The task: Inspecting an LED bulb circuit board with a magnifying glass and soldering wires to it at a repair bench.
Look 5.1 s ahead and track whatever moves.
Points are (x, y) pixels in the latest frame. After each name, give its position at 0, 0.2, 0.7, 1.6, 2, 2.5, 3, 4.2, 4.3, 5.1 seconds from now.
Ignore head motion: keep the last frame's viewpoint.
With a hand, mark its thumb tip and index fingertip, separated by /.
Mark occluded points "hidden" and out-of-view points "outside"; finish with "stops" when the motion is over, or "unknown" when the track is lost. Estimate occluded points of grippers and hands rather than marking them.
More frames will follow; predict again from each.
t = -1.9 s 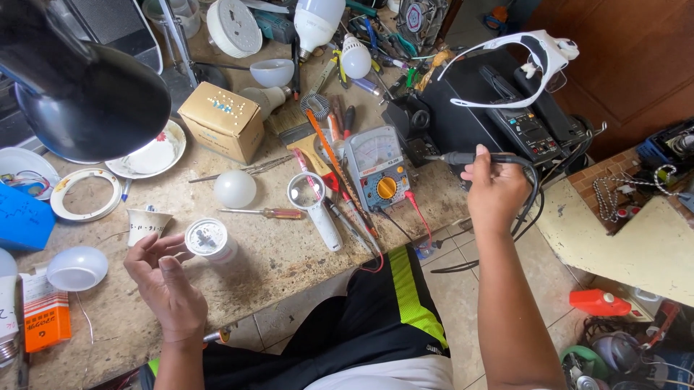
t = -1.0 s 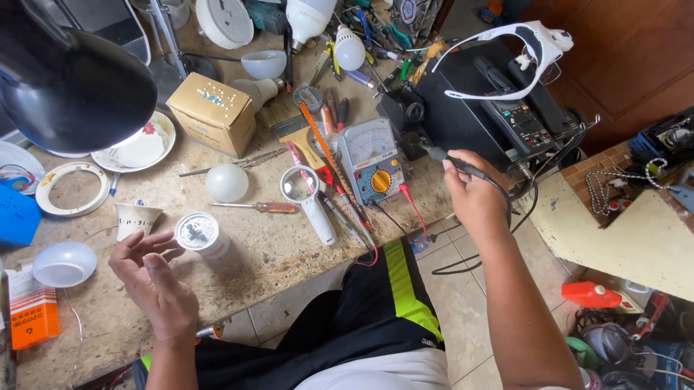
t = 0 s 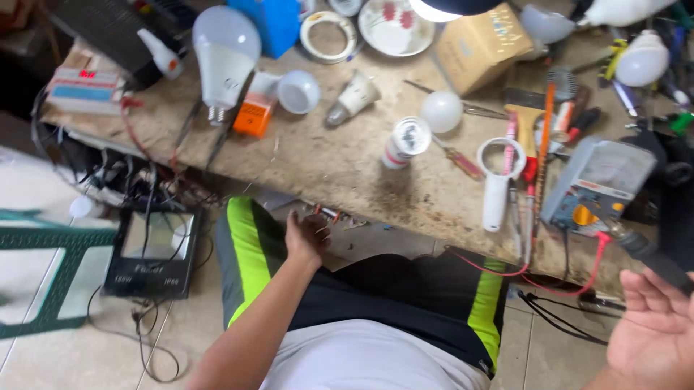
soldering iron: (648, 253) (623, 241) (549, 198) (497, 108) (488, 92) (496, 84) (484, 77) (532, 105) (533, 100) (545, 110)
black desk lamp: (461, 5) (461, 5) (461, 5) (461, 5) (461, 5) outside outside outside stops
open LED bulb with round circuit board: (410, 138) (410, 138) (410, 138) (410, 138) (420, 131) (428, 118) (419, 102) (420, 85) stops
small translucent bulb dome: (298, 92) (298, 92) (298, 92) (298, 92) (298, 92) (298, 92) (298, 92) (298, 92) (298, 92) (305, 61)
left hand: (294, 212)/(314, 219) (298, 217)/(302, 206) (287, 170)/(273, 156) (283, 117)/(280, 100) (306, 83)/(300, 64) outside outside (281, 109)/(279, 91) (294, 104)/(296, 59) (305, 90)/(283, 51)
right hand: outside/(678, 272) (680, 297)/(646, 261) (569, 251)/(588, 231) (417, 165)/(464, 139) (398, 147)/(454, 121) (407, 137)/(457, 112) (392, 121)/(448, 98) (489, 136)/(508, 131) (488, 138)/(507, 134) (500, 149)/(517, 144)

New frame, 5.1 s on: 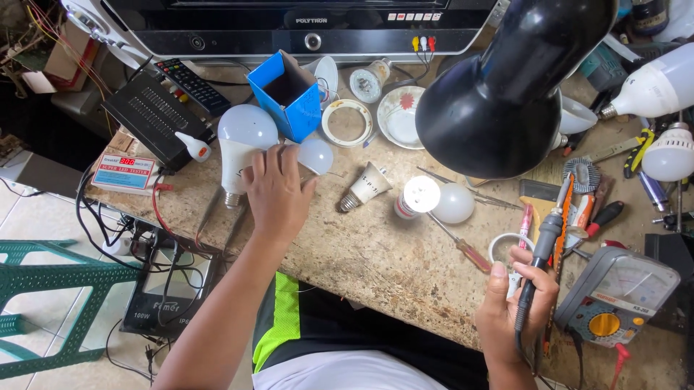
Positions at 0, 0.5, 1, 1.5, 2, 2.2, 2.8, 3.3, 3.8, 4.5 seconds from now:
soldering iron: (545, 241) (550, 244) (557, 244) (565, 247) (598, 266) (659, 296) outside outside outside outside
open blue cardboard box: (285, 95) (285, 95) (288, 90) (292, 99) (231, 60) (259, 146) outside (682, 190) (676, 180) outside
left hand: (315, 181)/(295, 151) (318, 163)/(289, 129) (302, 126)/(282, 92) (295, 127)/(297, 123) (240, 100)/(225, 102) (286, 227)/(285, 246) outside (684, 165)/(689, 163) (653, 174)/(675, 178) outside
right hand: (500, 270)/(517, 270) (502, 274)/(520, 274) (507, 276)/(528, 273) (514, 273)/(534, 273) (540, 292)/(563, 293) (588, 321)/(614, 328) outside outside outside outside

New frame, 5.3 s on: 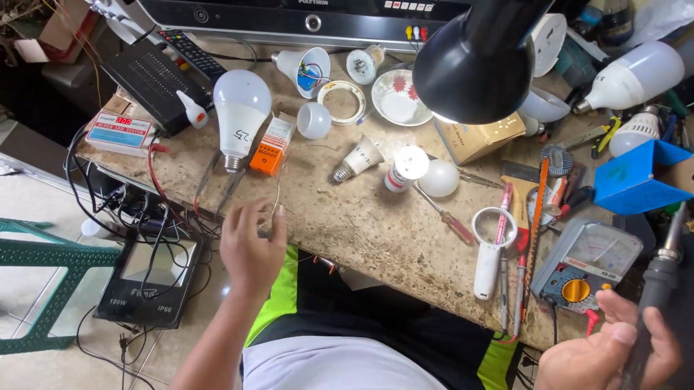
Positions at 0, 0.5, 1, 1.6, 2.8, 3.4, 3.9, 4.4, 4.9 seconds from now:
soldering iron: (656, 290) (588, 258) (585, 187) (549, 183) (580, 176) (583, 179) (599, 172) (598, 158) (553, 175)
thin solder wire: (279, 190) (299, 165) (316, 144) hidden hidden hidden hidden hidden hidden
left hand: (281, 210)/(275, 204) (307, 149)/(309, 146) (304, 147)/(304, 142) (365, 162)/(369, 179) unknown
right hand: (631, 330)/(650, 311) (578, 286)/(607, 270) (625, 207)/(613, 197) (591, 192)/(569, 192) (605, 181)/(580, 174) (610, 181)/(582, 175) (616, 182)/(597, 172) (592, 167)/(598, 156) (567, 179)/(587, 162)

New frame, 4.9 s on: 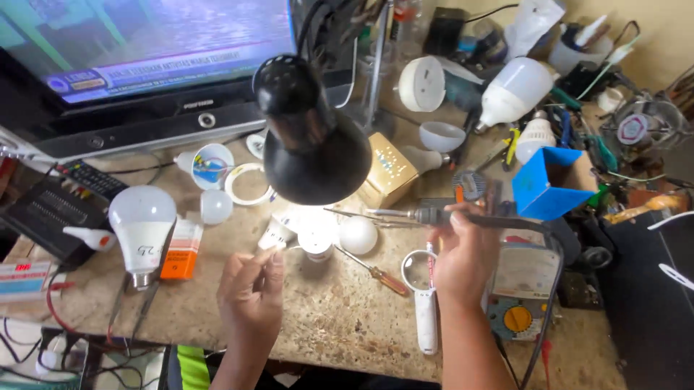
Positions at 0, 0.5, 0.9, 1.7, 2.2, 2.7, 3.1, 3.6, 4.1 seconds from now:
soldering iron: (447, 218) (405, 235) (400, 232) (380, 243) (374, 243) stops
thin solder wire: hidden (286, 250) (285, 240) (295, 254) (302, 257) stops
left hand: (276, 263)/(275, 251) (282, 251)/(282, 242) (277, 252)/(277, 240) (293, 260)/(289, 257) (303, 269)/(297, 272) (304, 267)/(299, 270) (306, 265)/(302, 270) (307, 263)/(304, 267) (305, 264)/(301, 264)
right hand: (458, 220)/(474, 197) (412, 240)/(410, 228) (409, 233)/(405, 225) (386, 246)/(386, 241) (378, 244)/(380, 239) (374, 244)/(378, 239) (374, 245)/(377, 238) (375, 244)/(376, 237) (378, 245)/(382, 239)

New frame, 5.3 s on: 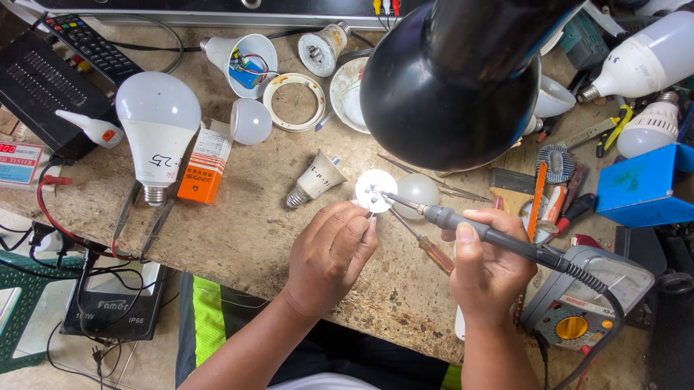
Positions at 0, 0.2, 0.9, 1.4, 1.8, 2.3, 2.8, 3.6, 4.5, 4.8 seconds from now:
soldering iron: (459, 222) (455, 222) (453, 226) (452, 230) (458, 230) (477, 230) (480, 229) (474, 240) (460, 242) (457, 241)
thin solder wire: (372, 213) (371, 213) (373, 213) (373, 214) (373, 214) hidden hidden (297, 272) (368, 217) (369, 216)
left hand: (372, 223)/(366, 225) (372, 222)/(367, 221) (374, 219)/(371, 216) (372, 218)/(369, 218) (372, 217)/(370, 218) (321, 185)/(322, 200) (378, 222)/(342, 199) (388, 228)/(340, 214) (360, 222)/(359, 218) (362, 221)/(359, 217)
right hand: (463, 230)/(464, 221) (460, 230)/(462, 221) (455, 236)/(459, 224) (454, 241)/(457, 227) (462, 241)/(465, 228) (485, 245)/(488, 230) (490, 244)/(495, 226) (482, 251)/(490, 237) (465, 255)/(470, 239) (462, 252)/(467, 238)

